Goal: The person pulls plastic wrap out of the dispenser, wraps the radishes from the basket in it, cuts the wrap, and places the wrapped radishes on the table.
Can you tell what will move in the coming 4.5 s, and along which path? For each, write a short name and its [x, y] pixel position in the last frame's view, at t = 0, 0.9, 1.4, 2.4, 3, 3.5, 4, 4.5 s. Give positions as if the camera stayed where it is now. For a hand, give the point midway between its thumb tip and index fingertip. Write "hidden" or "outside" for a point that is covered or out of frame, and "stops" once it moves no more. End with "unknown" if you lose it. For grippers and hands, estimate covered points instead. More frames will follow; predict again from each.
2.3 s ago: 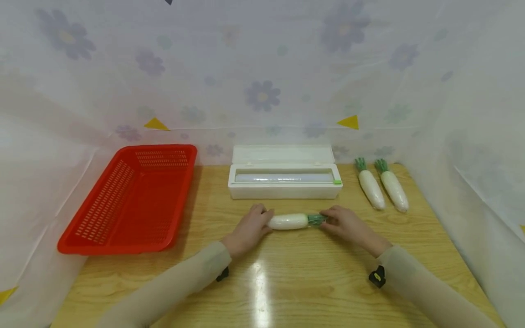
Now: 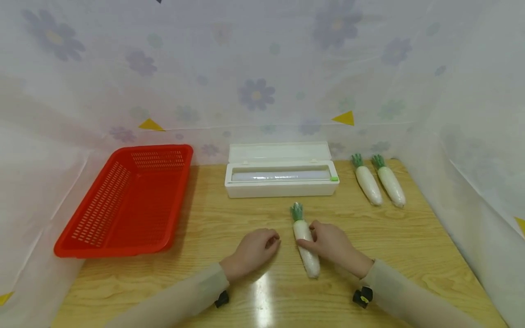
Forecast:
white radish with green top: [305, 243] [350, 242] [365, 214] [350, 185] stops
left hand: [282, 241] [253, 226] [250, 226] [248, 226] [247, 225] [245, 222] [237, 206] [236, 209]
right hand: [306, 237] [350, 237] [366, 208] [352, 183] [352, 184] [355, 175] [354, 193] [345, 209]

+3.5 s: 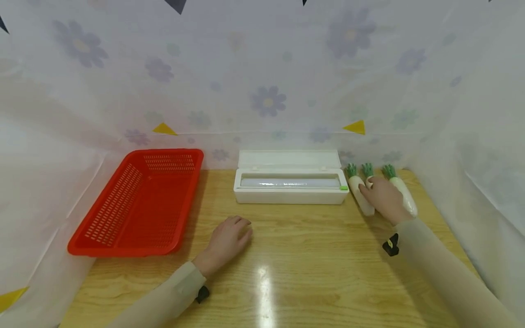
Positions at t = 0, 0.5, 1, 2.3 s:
left hand: [253, 227] [246, 210] [245, 213] [246, 214]
right hand: [365, 183] [364, 201] [355, 217] [354, 215]

